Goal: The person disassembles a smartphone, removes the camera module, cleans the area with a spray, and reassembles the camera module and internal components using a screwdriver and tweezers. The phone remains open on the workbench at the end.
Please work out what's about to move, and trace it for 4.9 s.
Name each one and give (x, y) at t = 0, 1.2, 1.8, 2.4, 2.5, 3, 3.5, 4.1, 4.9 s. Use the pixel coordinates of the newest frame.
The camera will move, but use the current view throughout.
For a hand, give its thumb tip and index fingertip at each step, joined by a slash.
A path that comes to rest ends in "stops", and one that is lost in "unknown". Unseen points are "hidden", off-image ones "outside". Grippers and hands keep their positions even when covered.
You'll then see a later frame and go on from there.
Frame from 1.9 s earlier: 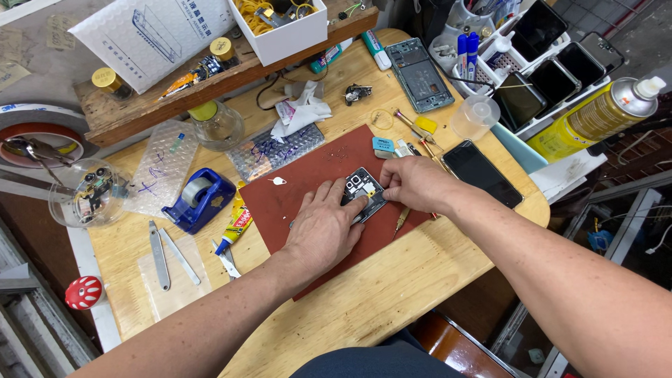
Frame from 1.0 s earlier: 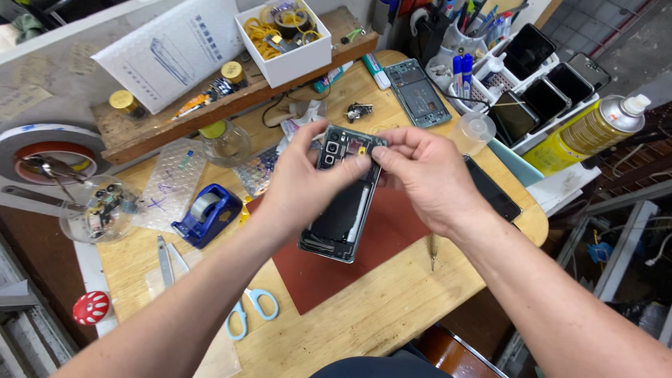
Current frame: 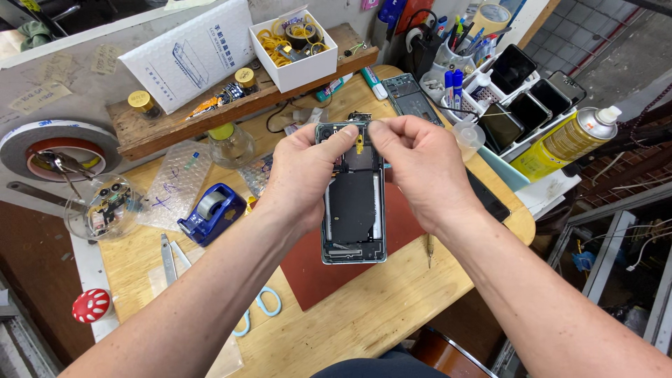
open smartphone with exposed internals: (352, 193) (374, 195) (377, 188) (371, 191) (366, 190) (363, 196) (367, 201) (361, 198) (359, 197)
left hand: (351, 125)/(350, 138) (332, 141)/(353, 131) (335, 152)/(340, 114) (339, 167)/(343, 116) (339, 167)/(342, 115) (327, 157)/(338, 118) (330, 146)/(349, 131) (339, 133)/(348, 138) (356, 134)/(355, 138)
right hand: (372, 132)/(367, 134) (375, 138)/(364, 134) (378, 132)/(366, 133) (382, 145)/(367, 143) (380, 147)/(365, 145) (390, 136)/(372, 142) (394, 147)/(380, 155) (386, 136)/(372, 151) (385, 137)/(372, 148)

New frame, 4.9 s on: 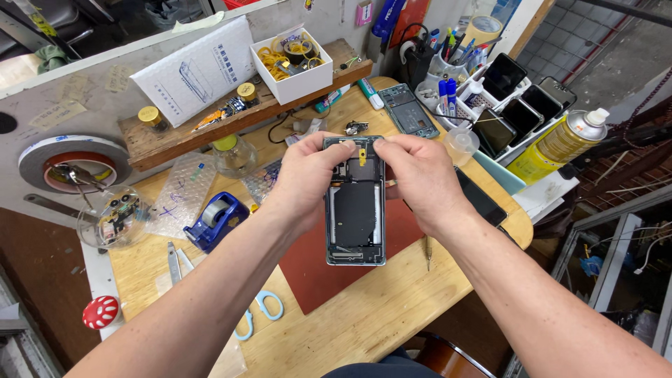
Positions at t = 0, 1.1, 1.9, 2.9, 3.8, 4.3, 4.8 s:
open smartphone with exposed internals: (355, 201) (357, 213) (350, 222) (356, 222) (350, 225) stops
blue rotary tool with thin metal rod: (387, 17) (387, 17) (387, 17) (387, 17) (421, 83) (438, 116) (397, 271)
left hand: (351, 141)/(350, 145) (353, 241)/(343, 187) (356, 251)/(346, 218) (350, 245)/(359, 216) (335, 156)/(331, 152) (316, 118)/(337, 126) (299, 228)/(297, 213)
right hand: (379, 143)/(366, 154) (382, 210)/(389, 208) (376, 229)/(377, 208) (380, 207)/(387, 204) outside (422, 137)/(418, 129) (371, 248)/(371, 248)

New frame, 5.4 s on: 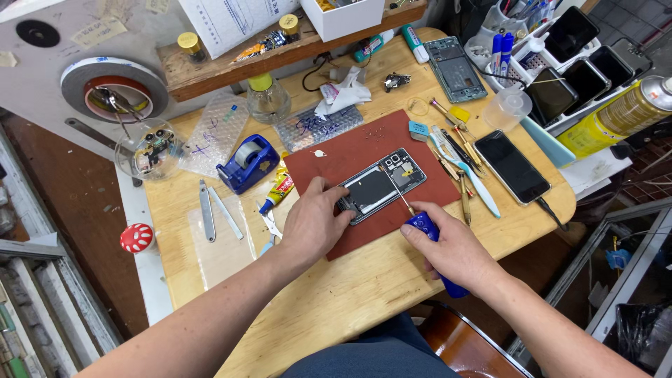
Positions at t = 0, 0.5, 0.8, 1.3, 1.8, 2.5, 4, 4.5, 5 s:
blue rotary tool with thin metal rod: (436, 250) (385, 190) (384, 193) (382, 191) (381, 191) (462, 227) (458, 228) (461, 223) (459, 242)
left hand: (352, 215)/(345, 191) (350, 194)/(335, 186) (345, 193)/(337, 187) (360, 226)/(345, 193) (360, 245)/(349, 197) (360, 223)/(349, 201) (403, 197)/(405, 172) stops
right hand: (400, 229)/(409, 207) (370, 199)/(387, 173) (369, 203)/(386, 171) (369, 202)/(386, 170) (368, 201)/(385, 172) (435, 202)/(439, 178) (433, 195)/(433, 177) (429, 196)/(429, 172) (436, 202)/(435, 188)

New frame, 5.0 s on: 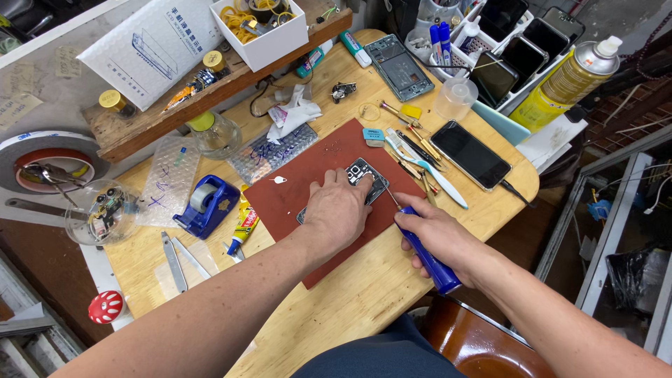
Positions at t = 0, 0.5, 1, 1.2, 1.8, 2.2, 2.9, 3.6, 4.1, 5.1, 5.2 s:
blue rotary tool with thin metal rod: (427, 249) (430, 265) (445, 260) (445, 256) (454, 248) (438, 243) (445, 235) (445, 241) (446, 237) (439, 237) (438, 236)
left hand: (367, 212)/(364, 185) (366, 212)/(365, 180) (352, 214)/(380, 182) (355, 212)/(381, 182) (356, 212)/(382, 180) (358, 212)/(377, 178) (363, 206)/(372, 177) (365, 206)/(372, 176) (364, 206)/(372, 176) (359, 207)/(371, 173) (354, 212)/(370, 176)
right hand: (395, 214)/(396, 197) (401, 231)/(404, 209) (413, 228)/(407, 209) (414, 226)/(410, 205) (418, 225)/(412, 200) (402, 217)/(400, 194) (405, 212)/(404, 188) (410, 213)/(405, 193) (407, 213)/(401, 189) (403, 213)/(398, 189) (401, 212)/(397, 188)

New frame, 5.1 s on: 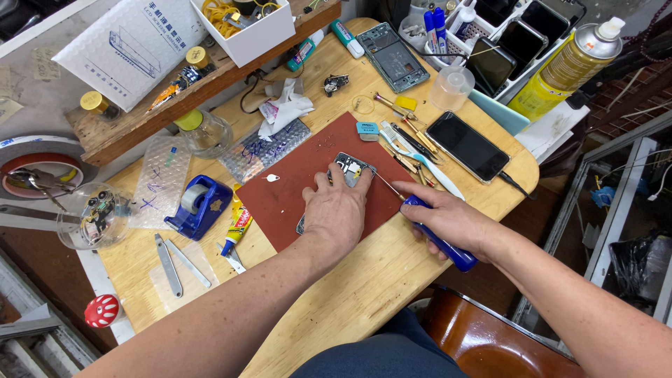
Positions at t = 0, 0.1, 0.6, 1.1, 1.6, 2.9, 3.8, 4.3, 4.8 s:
blue rotary tool with thin metal rod: (438, 232) (437, 231) (443, 227) (440, 219) (449, 228) (420, 198) (424, 201) (419, 203) (424, 204)
left hand: (355, 204)/(366, 167) (349, 209)/(365, 171) (352, 208)/(365, 170) (351, 208)/(363, 172) (354, 204)/(365, 170) (362, 207)/(358, 176) (360, 210)/(360, 176) stops
right hand: (399, 208)/(394, 183) (397, 208)/(394, 182) (404, 207)/(397, 182) (398, 202)/(393, 178) (405, 209)/(402, 185) (378, 186)/(374, 163) (381, 188)/(378, 166) (376, 189)/(373, 168) (381, 191)/(378, 169)

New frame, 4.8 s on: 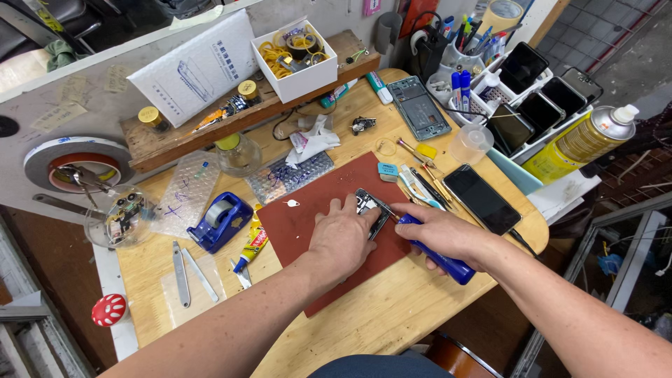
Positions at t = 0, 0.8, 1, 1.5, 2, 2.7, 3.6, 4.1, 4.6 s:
blue rotary tool with thin metal rod: (434, 248) (441, 248) (444, 247) (450, 248) (446, 249) (447, 251) (442, 245) (434, 242) (428, 248)
right hand: (394, 229)/(393, 208) (402, 230)/(399, 208) (404, 228)/(400, 208) (409, 228)/(403, 210) (406, 233)/(401, 211) (406, 234)/(402, 212) (401, 229)/(398, 207) (394, 223)/(392, 204) (390, 227)/(387, 208)

